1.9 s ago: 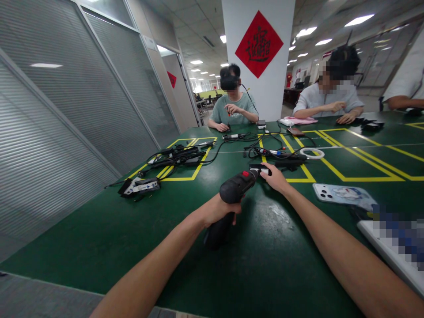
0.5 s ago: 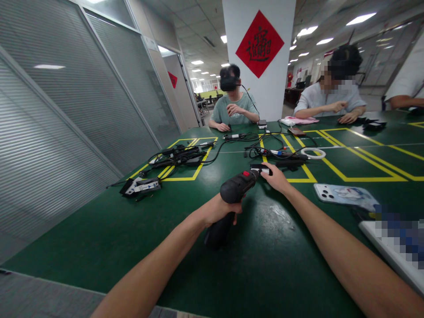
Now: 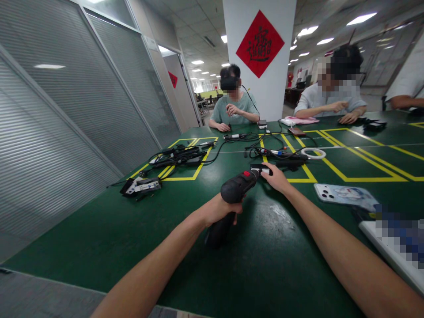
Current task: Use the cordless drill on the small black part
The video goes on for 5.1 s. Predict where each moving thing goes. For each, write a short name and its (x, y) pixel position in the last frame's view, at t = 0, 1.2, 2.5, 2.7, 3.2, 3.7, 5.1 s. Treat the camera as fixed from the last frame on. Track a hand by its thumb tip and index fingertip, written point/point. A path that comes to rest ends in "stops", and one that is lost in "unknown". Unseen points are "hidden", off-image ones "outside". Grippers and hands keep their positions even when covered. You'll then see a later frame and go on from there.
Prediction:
left hand: (244, 213)/(245, 201) (242, 214)/(246, 199) (242, 214)/(247, 192) (241, 215)/(247, 194) (242, 216)/(248, 190) (241, 216)/(244, 201) (241, 213)/(246, 198)

